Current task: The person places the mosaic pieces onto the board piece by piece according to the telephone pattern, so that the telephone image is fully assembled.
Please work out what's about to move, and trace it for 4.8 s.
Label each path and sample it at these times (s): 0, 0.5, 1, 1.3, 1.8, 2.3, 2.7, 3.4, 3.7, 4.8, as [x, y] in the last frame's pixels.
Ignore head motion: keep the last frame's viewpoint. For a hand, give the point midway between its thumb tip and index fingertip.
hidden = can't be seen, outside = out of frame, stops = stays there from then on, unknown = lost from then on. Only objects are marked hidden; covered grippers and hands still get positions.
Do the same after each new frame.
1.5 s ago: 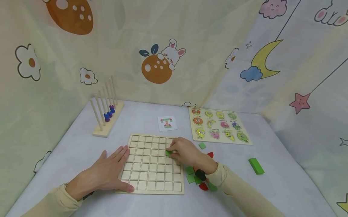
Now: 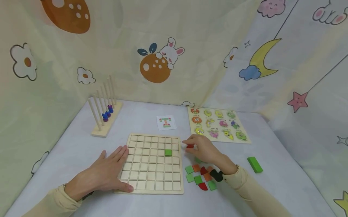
red quarter-circle tile: [190, 146] [190, 146] [189, 145] [188, 146] [188, 147] [188, 145] [173, 144] [168, 146] stops
right hand: [185, 147] [198, 151] [187, 149] [188, 148] [187, 149] [186, 148] [171, 146] [166, 147] [166, 147] [188, 145]

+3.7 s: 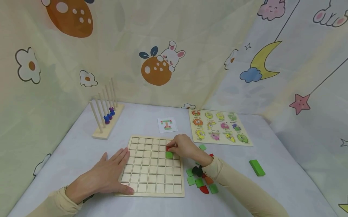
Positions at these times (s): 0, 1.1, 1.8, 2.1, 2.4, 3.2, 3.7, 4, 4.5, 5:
light green square tile: [202, 148] hidden [203, 147] [201, 147] [200, 147] [193, 148] [170, 144] [164, 147] stops
right hand: [167, 149] [189, 147] [204, 149] [202, 149] [202, 149] [193, 148] [171, 145] [163, 147] [162, 149] [162, 150]

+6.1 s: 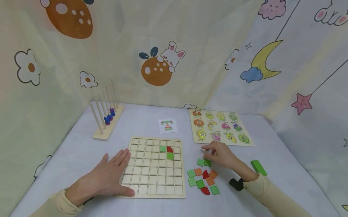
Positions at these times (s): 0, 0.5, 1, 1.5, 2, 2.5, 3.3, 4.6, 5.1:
green square tile: [207, 163] [207, 163] [207, 162] [205, 158] [184, 152] [161, 145] [156, 149] stops
right hand: [204, 153] [208, 163] [207, 164] [205, 159] [184, 153] [161, 146] [155, 151] [200, 158] [200, 163]

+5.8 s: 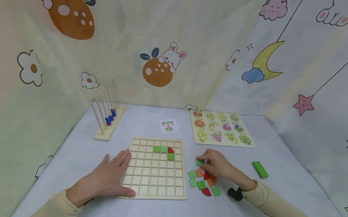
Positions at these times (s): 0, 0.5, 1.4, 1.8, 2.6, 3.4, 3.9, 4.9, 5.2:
light green square tile: [199, 163] [186, 155] [150, 148] stops
right hand: [199, 164] [187, 156] [148, 149] [148, 151] [149, 149] [193, 153] [214, 157] [211, 158] [209, 163]

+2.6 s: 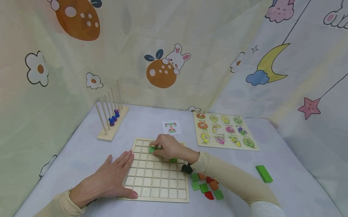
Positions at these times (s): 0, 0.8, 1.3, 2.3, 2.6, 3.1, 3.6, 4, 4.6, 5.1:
red quarter-circle tile: [216, 160] [216, 160] [216, 160] [211, 162] [210, 162] [205, 161] [188, 154] [160, 146] [145, 148] [144, 150]
right hand: [152, 150] [196, 155] [217, 160] [214, 160] [212, 165] [206, 164] [189, 156] [160, 148] [145, 150] [144, 152]

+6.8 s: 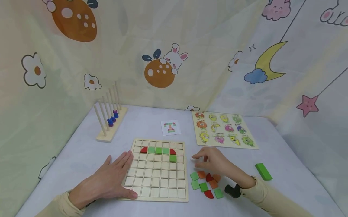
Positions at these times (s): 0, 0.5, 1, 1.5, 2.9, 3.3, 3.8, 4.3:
light green square tile: [195, 176] [195, 176] [195, 176] [194, 176] [160, 155] [145, 155] [142, 157] [142, 157]
right hand: [194, 164] [202, 177] [196, 178] [193, 178] [159, 157] [143, 156] [141, 159] [141, 159]

